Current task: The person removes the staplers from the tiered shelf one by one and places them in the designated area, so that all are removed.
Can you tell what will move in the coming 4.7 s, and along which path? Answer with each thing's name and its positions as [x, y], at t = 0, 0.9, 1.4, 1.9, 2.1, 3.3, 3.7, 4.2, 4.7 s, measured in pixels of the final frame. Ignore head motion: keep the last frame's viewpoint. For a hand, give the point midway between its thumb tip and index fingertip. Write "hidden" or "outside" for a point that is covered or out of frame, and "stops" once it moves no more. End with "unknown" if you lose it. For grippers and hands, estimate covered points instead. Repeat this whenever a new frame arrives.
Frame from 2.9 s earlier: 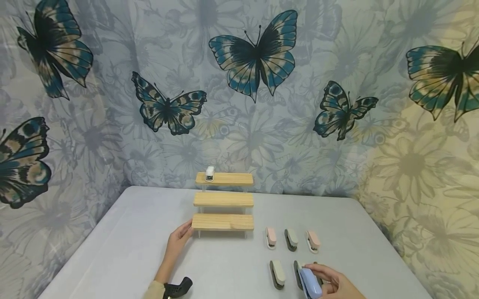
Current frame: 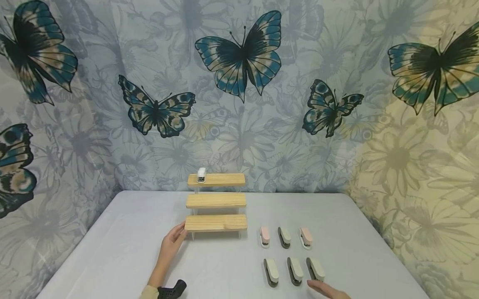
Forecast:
white stapler: [201, 174] [201, 174] [201, 174] [201, 174] [201, 174] [204, 177] [210, 182] [217, 187] [232, 198]
right hand: [318, 296] [270, 216] [240, 193] [221, 174] [215, 174] [210, 175] [217, 180] [224, 186] [240, 196]

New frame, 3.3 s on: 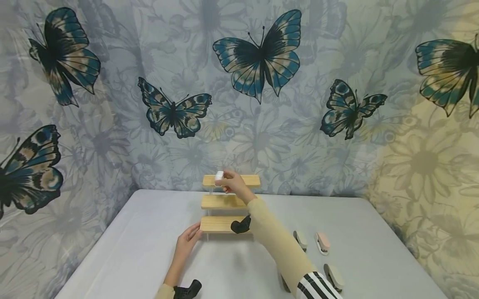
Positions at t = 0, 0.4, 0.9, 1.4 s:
white stapler: [219, 178] [225, 183] [232, 188] [248, 200]
right hand: [225, 177] [232, 182] [240, 187] [256, 199]

